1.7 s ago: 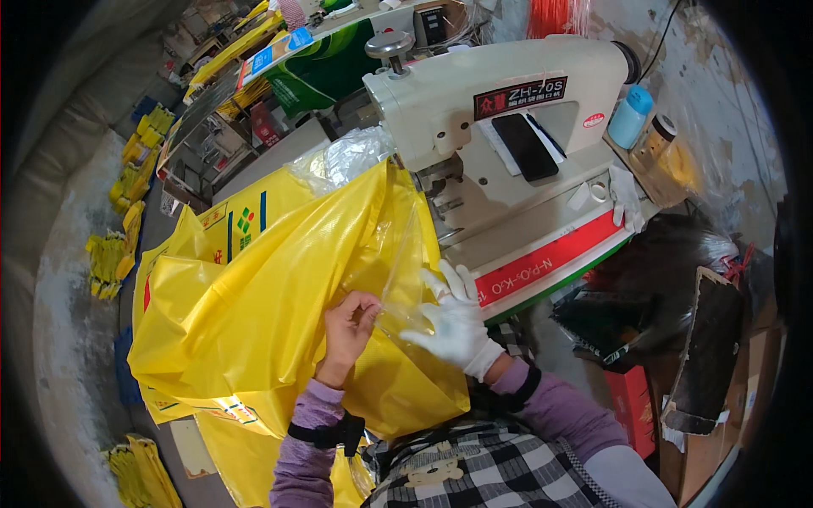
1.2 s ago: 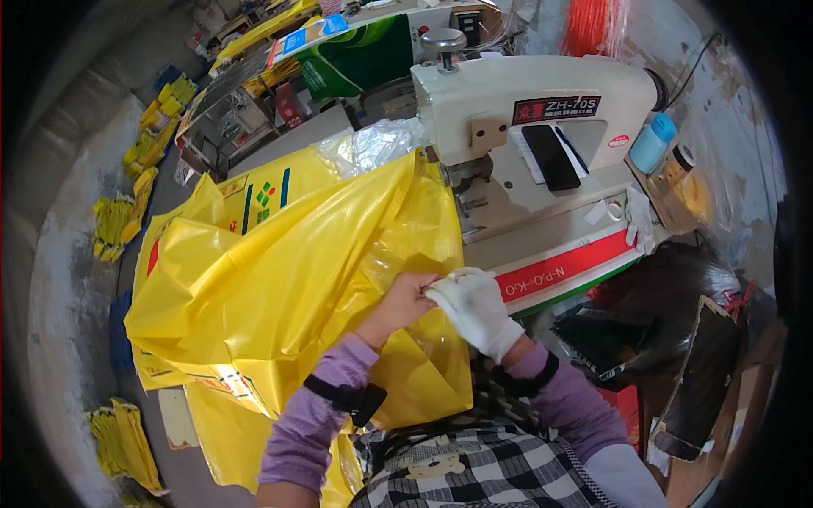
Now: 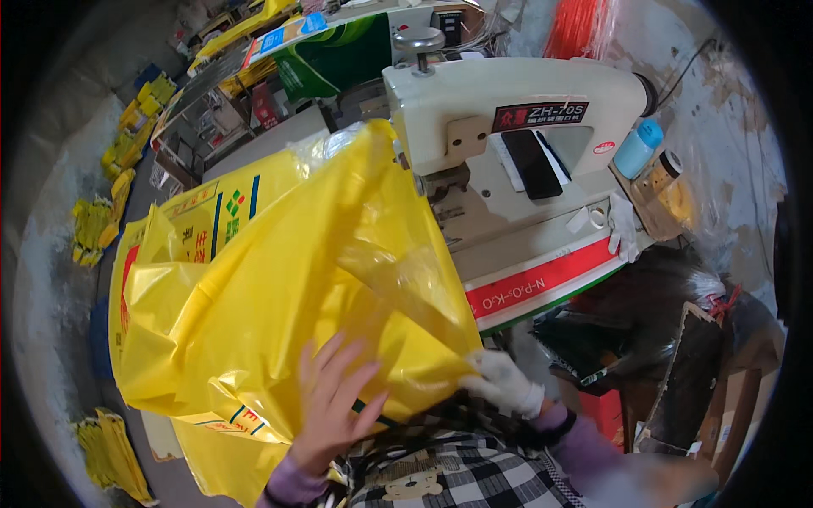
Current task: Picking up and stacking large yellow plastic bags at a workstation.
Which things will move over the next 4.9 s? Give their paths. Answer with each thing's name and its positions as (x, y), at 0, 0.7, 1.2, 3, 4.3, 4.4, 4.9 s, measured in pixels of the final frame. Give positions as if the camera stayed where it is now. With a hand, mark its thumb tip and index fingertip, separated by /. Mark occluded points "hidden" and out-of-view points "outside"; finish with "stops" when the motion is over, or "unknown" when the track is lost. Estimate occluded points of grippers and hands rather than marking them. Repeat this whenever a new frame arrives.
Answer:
large yellow plastic bag: (299, 292) (223, 271) (174, 417) (182, 480) stops
large yellow plastic bag: (210, 218) (210, 218) (210, 218) (210, 218) (204, 298) (205, 298) (196, 308)
left hand: (384, 389)/(369, 351) (164, 371)/(155, 358) outside/(289, 507) (273, 455)/(264, 444) (304, 353)/(289, 344) (301, 346)/(288, 353) (306, 377)/(291, 388)
right hand: (459, 382)/(458, 372) (349, 386)/(348, 372) (353, 260)/(317, 244) (384, 320)/(377, 287) (304, 369)/(305, 359) (313, 380)/(309, 371) (316, 425)/(308, 416)

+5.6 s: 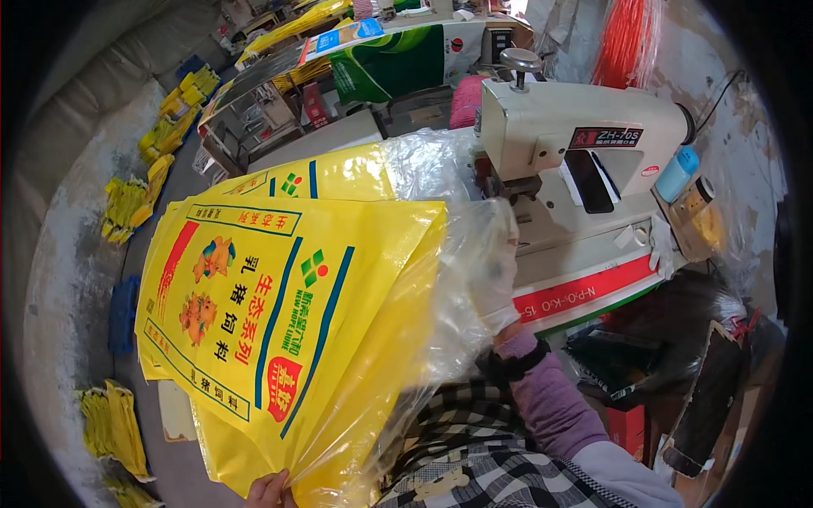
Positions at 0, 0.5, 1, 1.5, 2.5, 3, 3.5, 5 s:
large yellow plastic bag: (273, 317) (273, 323) (227, 374) (407, 286) (411, 276) (391, 234) (352, 267) (413, 296)
left hand: (281, 485)/(282, 472) (273, 485)/(272, 486) (167, 245)/(171, 232) (445, 177)/(460, 173) (411, 299)/(419, 275) (403, 239)/(418, 236) (432, 406)/(430, 401) (482, 434)/(484, 428)
right hand: (445, 253)/(480, 212) (449, 249)/(447, 243) (359, 438)/(329, 424) (565, 390)/(565, 367) (540, 414)/(548, 377) (523, 354)/(513, 325) (426, 335)/(431, 298) (531, 424)/(521, 412)

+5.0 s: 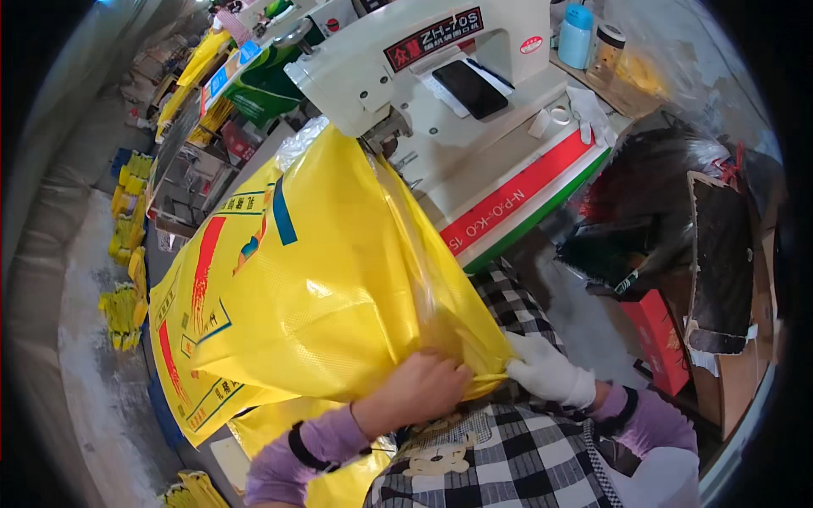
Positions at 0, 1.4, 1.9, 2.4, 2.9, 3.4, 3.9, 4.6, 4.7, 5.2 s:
large yellow plastic bag: (330, 279) (329, 247) (323, 280) (319, 269) (276, 186) (302, 232) (259, 208) (274, 289) (279, 286) (294, 284)
left hand: (452, 387)/(451, 381) (436, 275)/(425, 272) (480, 366)/(482, 344) (479, 347)/(457, 342) (308, 203)/(299, 199) (135, 228)/(119, 184) (75, 287)/(69, 274) (404, 188)/(400, 163) (332, 196)/(338, 185) (401, 194)/(398, 189)
right hand: (503, 363)/(491, 352) (470, 321)/(459, 302) (492, 332)/(479, 312) (498, 337)/(484, 292) (430, 197)/(415, 171) (464, 335)/(449, 304) (398, 314)/(387, 290) (442, 359)/(440, 351) (446, 356)/(443, 348) (444, 367)/(452, 356)

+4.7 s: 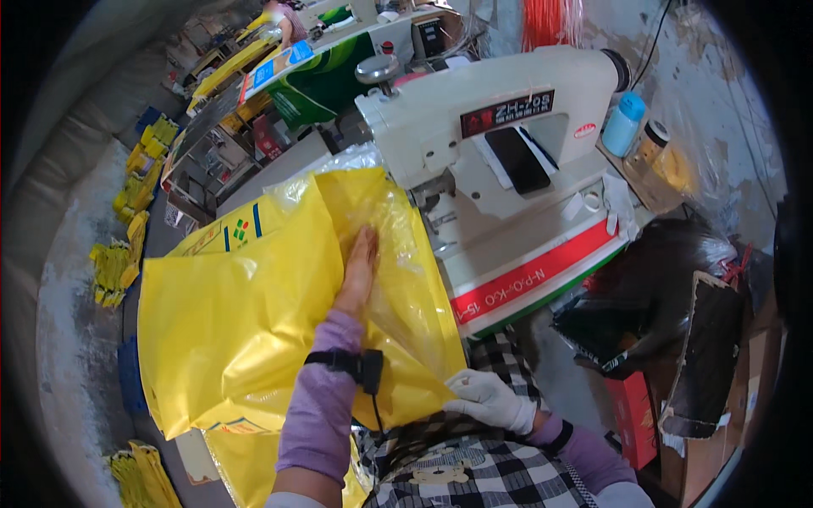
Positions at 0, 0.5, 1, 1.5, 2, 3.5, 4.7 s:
large yellow plastic bag: (299, 311) (314, 314) (331, 324) (298, 283) (267, 325) (284, 487) (298, 454)
left hand: (366, 234)/(372, 222) (432, 247)/(429, 241) (405, 433)/(411, 408) (252, 391)/(253, 373) (256, 449)/(266, 441) outside (301, 477)/(291, 466)
right hand: (448, 410)/(445, 401) (445, 419)/(454, 410) (478, 391)/(476, 384) (398, 374)/(405, 366) (345, 427)/(343, 425) (329, 408)/(310, 407) (353, 292)/(353, 267)

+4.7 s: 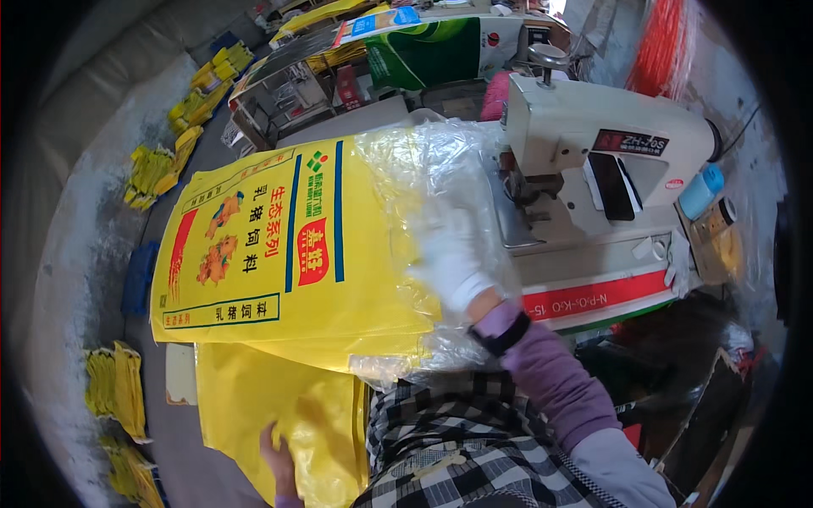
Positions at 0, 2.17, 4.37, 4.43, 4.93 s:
large yellow plastic bag: (286, 248) (277, 303) (383, 303) (382, 285) (380, 209)
left hand: (282, 438)/(275, 424) (299, 477)/(302, 480) (455, 197)/(469, 194) (462, 195)/(474, 189) (433, 295)/(431, 269)
right hand: (407, 257)/(413, 232) (433, 228)/(439, 222) (535, 421)/(532, 411) (528, 412)/(524, 399) (503, 311)/(501, 287)

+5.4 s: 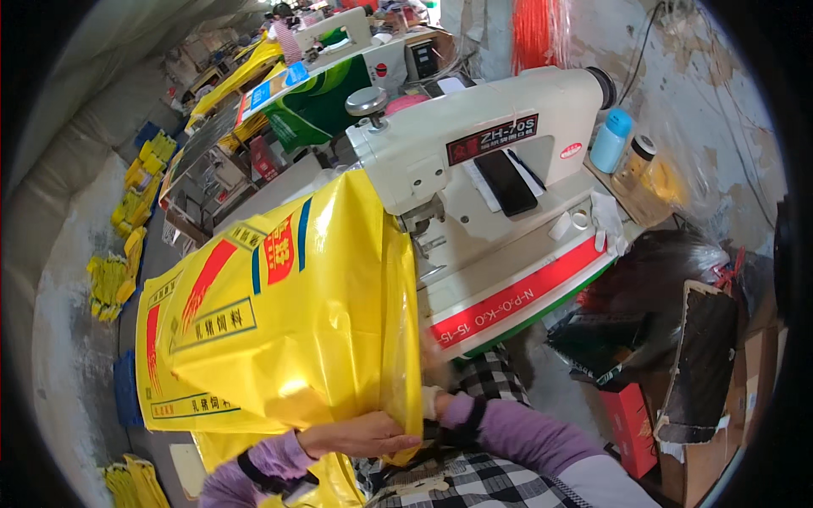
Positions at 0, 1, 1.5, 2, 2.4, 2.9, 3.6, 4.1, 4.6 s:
large yellow plastic bag: (299, 311) (329, 315) (329, 321) (331, 321) (331, 323) (325, 270) (335, 313) (335, 316) (343, 313)
left hand: (411, 443)/(389, 447) (438, 442)/(444, 430) (455, 437)/(448, 428) (448, 441)/(460, 430) (452, 451)/(466, 438) (340, 295)/(324, 275) (389, 393)/(400, 391) (422, 423)/(431, 411) (437, 407)/(430, 398)
right hand: (408, 346)/(396, 338) (455, 404)/(459, 368) (466, 402)/(472, 398) (479, 407)/(479, 388) (463, 383)/(470, 349) (446, 327)/(438, 290) (448, 389)/(436, 375) (462, 396)/(455, 359) (473, 407)/(463, 364)

